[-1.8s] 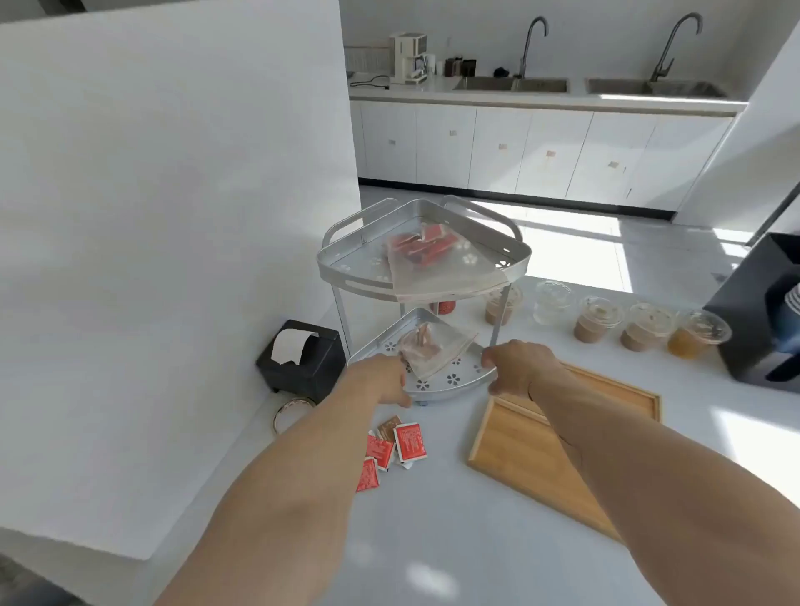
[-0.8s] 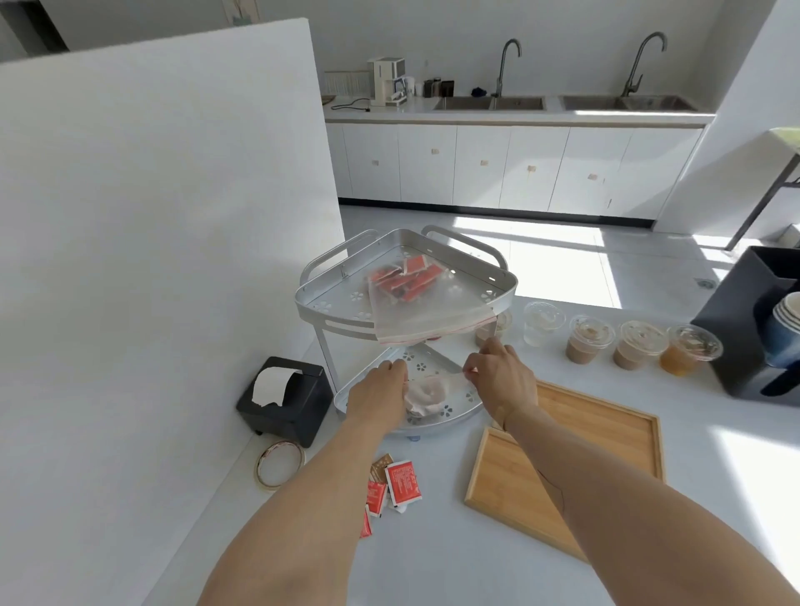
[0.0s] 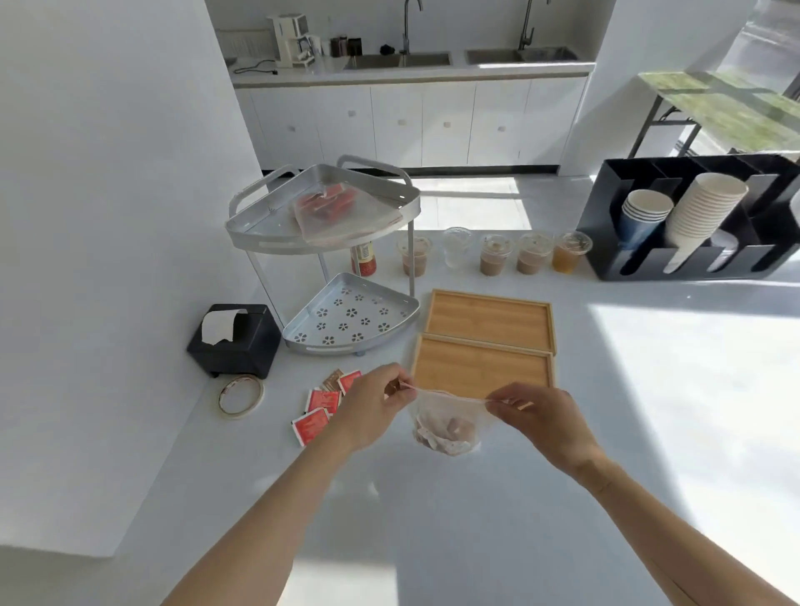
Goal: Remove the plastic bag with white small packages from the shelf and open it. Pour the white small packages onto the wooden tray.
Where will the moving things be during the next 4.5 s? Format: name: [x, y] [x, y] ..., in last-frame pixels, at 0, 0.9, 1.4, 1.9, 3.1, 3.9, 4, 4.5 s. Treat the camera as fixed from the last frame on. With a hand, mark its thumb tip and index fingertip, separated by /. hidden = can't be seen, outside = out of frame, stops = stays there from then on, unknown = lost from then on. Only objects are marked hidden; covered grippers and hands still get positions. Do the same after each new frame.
clear zip bag for white packets: [448, 420] [477, 487] [469, 503] [473, 512] [473, 514] [464, 453] [477, 443] [506, 376]
bunch of white packets: [445, 434] [481, 504] [475, 518] [476, 526] [469, 525] [451, 462] [469, 451] [474, 385]
left hand: [412, 391]/[412, 392] [464, 446]/[455, 467] [472, 466]/[468, 483] [480, 477]/[471, 490] [468, 484]/[455, 502] [437, 476]/[437, 450] [451, 461]/[449, 445] [438, 383]/[442, 384]
right hand: [493, 406]/[489, 408] [504, 479]/[500, 485] [471, 497]/[474, 475] [480, 489]/[482, 502] [483, 436]/[525, 484] [495, 427]/[498, 450] [502, 411]/[505, 433] [552, 350]/[553, 356]

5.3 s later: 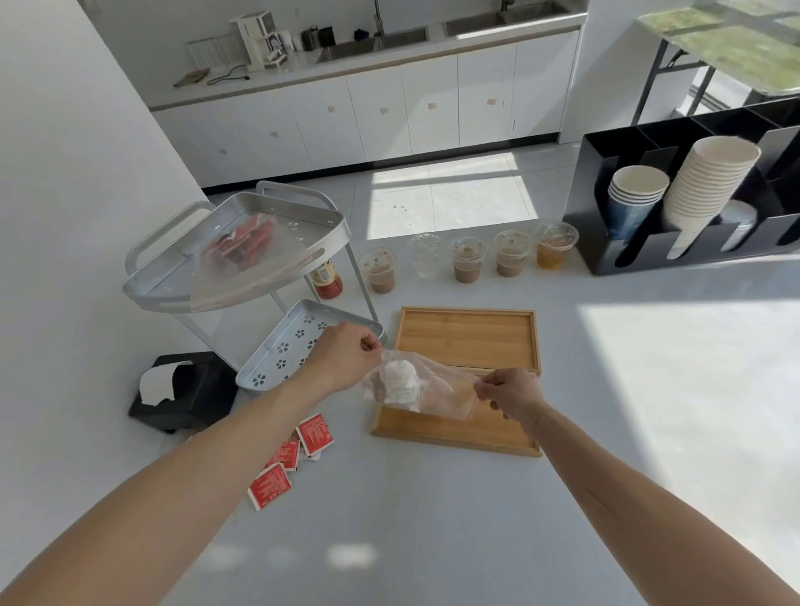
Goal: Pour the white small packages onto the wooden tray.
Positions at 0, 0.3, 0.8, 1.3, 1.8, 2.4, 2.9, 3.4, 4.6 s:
clear zip bag for white packets: [422, 385] [430, 382] [425, 375] [432, 362] [430, 369] [427, 371] [391, 393] [266, 502] outside
bunch of white packets: [398, 382] [431, 394] [436, 391] [448, 397] [445, 402] stops
left hand: [377, 349]/[381, 352] [395, 336]/[397, 338] [397, 319]/[401, 320] [417, 299]/[423, 300] [455, 326]/[457, 325] [453, 317]/[457, 316] [320, 348]/[322, 352] [195, 470]/[206, 473] outside/[168, 571]
right hand: [478, 387]/[477, 393] [475, 387]/[473, 395] [465, 381]/[465, 391] [468, 375]/[466, 383] [462, 385]/[461, 394] [462, 386]/[461, 394] [465, 364]/[456, 375] [320, 452]/[336, 421] [276, 587]/[279, 555]

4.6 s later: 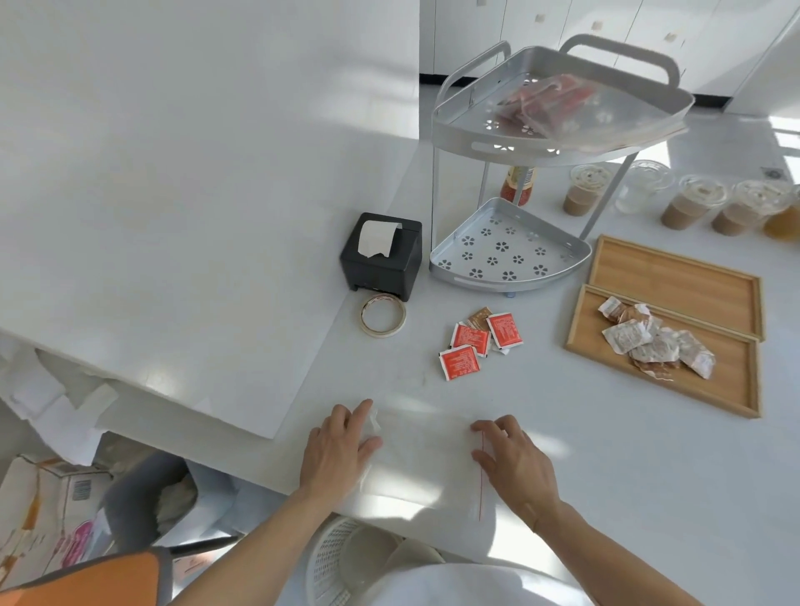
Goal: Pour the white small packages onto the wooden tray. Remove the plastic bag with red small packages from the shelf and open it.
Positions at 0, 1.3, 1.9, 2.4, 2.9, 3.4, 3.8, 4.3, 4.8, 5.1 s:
clear zip bag for white packets: [422, 460] [451, 448] stops
clear zip bag for red packets: [581, 115] [599, 112] [612, 79] [760, 23] [781, 372] [738, 450] [745, 467] [733, 462] [745, 476] [738, 473]
bunch of red packets: [546, 102] [565, 96] [557, 100] [658, 113] [735, 393] [712, 452] [714, 470] [720, 477] [725, 484] [715, 473]
left hand: [379, 440]/[367, 405] [568, 159]/[568, 106] [580, 34]/[575, 39] outside [734, 331]/[739, 333] [700, 407]/[693, 402] [753, 443]/[756, 464] [754, 459]/[754, 473] [741, 453]/[746, 464] [746, 453]/[755, 463]
right hand: [477, 447]/[475, 423] [666, 155]/[674, 103] [736, 33]/[720, 41] outside outside outside outside/[786, 484] [756, 476]/[747, 467] [760, 447]/[753, 465] [748, 436]/[749, 456]

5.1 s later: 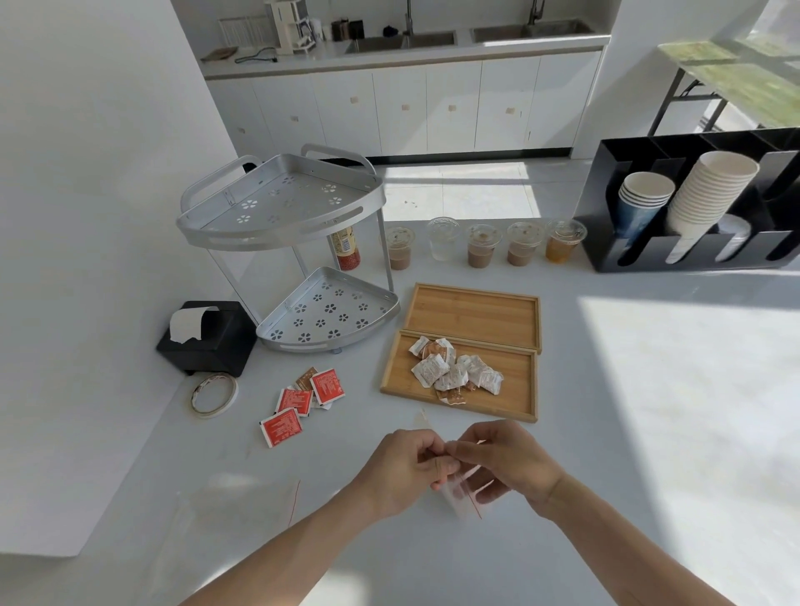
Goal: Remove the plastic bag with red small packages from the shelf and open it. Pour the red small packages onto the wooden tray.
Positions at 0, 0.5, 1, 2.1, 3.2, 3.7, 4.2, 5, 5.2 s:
clear zip bag for red packets: [456, 481] [446, 483] [448, 494] [444, 489] [454, 465] [454, 475] [450, 406] [458, 305] [458, 291]
bunch of red packets: [459, 485] [456, 500] hidden [447, 506] [456, 481] [436, 491] [449, 414] [424, 325] [423, 305]
left hand: [455, 461]/[450, 469] [441, 457]/[441, 455] [448, 462]/[438, 471] [438, 436]/[438, 449] [418, 444]/[406, 452] [449, 434]/[441, 454] [409, 417]/[405, 414] [393, 321]/[394, 320] [398, 280]/[402, 279]
right hand: [446, 446]/[454, 463] [444, 449]/[439, 451] [433, 440]/[441, 457] [432, 456]/[437, 453] [509, 427]/[518, 431] [460, 391]/[473, 431] [460, 369]/[484, 387] [497, 269]/[497, 284] [506, 268]/[504, 281]

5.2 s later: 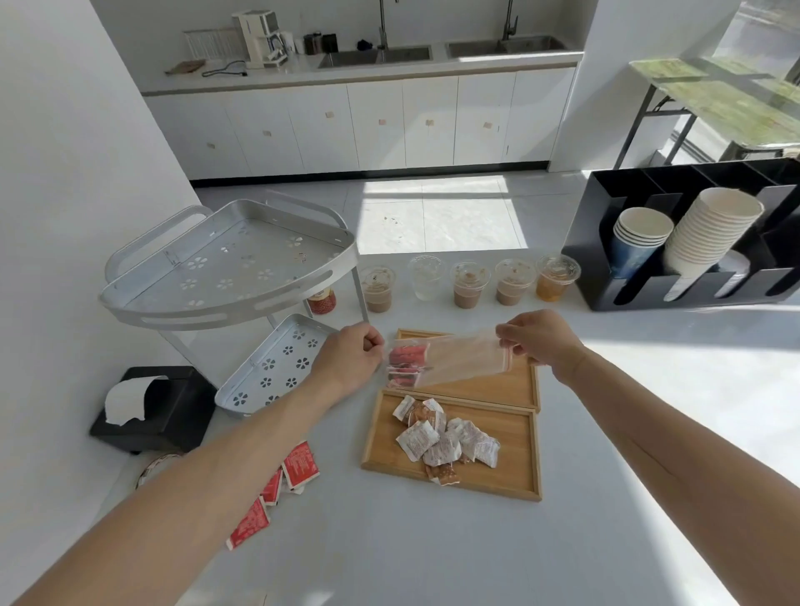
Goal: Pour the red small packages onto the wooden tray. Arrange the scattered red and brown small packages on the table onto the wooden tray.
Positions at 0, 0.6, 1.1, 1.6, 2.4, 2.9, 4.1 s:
clear zip bag for red packets: [448, 357] [435, 336] [441, 326] [444, 306] [331, 424] [155, 583] outside
bunch of red packets: [408, 362] [408, 344] [454, 364] [454, 375] stops
left hand: [377, 347]/[383, 347] [416, 294]/[419, 298] [442, 276]/[447, 283] [448, 255]/[452, 263] [264, 386]/[262, 389] [79, 538]/[81, 541] [154, 541]/[158, 520]
right hand: [501, 329]/[499, 342] [474, 352]/[477, 356] [472, 347]/[479, 351] [481, 332]/[485, 337] [404, 384]/[412, 384] [242, 531]/[246, 523] [296, 507]/[309, 485]

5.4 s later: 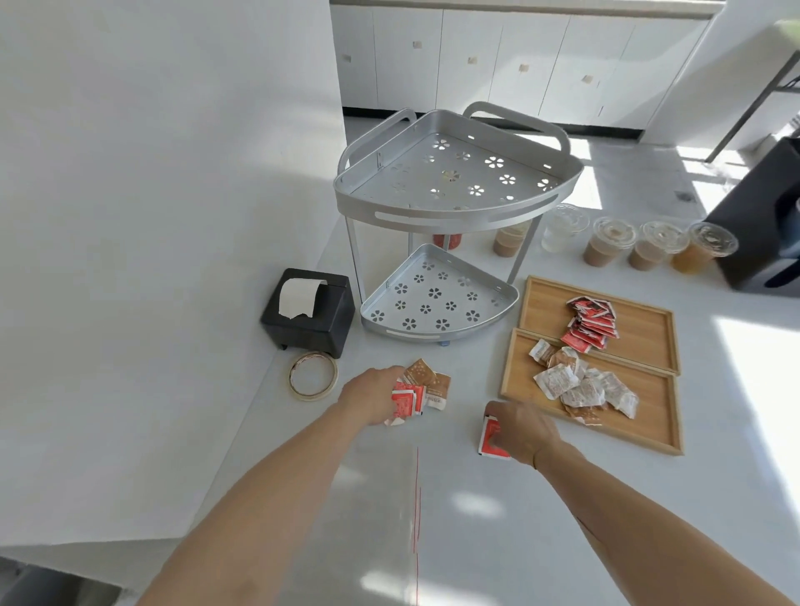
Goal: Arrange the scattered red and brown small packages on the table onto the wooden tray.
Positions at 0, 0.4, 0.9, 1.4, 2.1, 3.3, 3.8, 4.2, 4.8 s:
single red packet: [495, 437] [532, 480] [565, 486] [690, 431] [648, 343] [640, 333] stops
small stack of red packets: [405, 400] [408, 402] [431, 411] [535, 393] [558, 314] [551, 312] stops
left hand: [397, 405]/[403, 372] [395, 402]/[402, 380] [427, 416]/[434, 406] [529, 388]/[533, 380] [547, 305]/[544, 310] [551, 335]/[537, 328] [418, 418]/[412, 400] [381, 412]/[376, 386] [397, 402]/[386, 384]
right hand: [500, 433]/[485, 415] [538, 478]/[526, 456] [591, 483]/[567, 466] [716, 424]/[688, 415] [665, 328]/[650, 323] [638, 343]/[635, 336] [560, 390]/[557, 382] [469, 390]/[469, 369] [428, 393]/[441, 377]

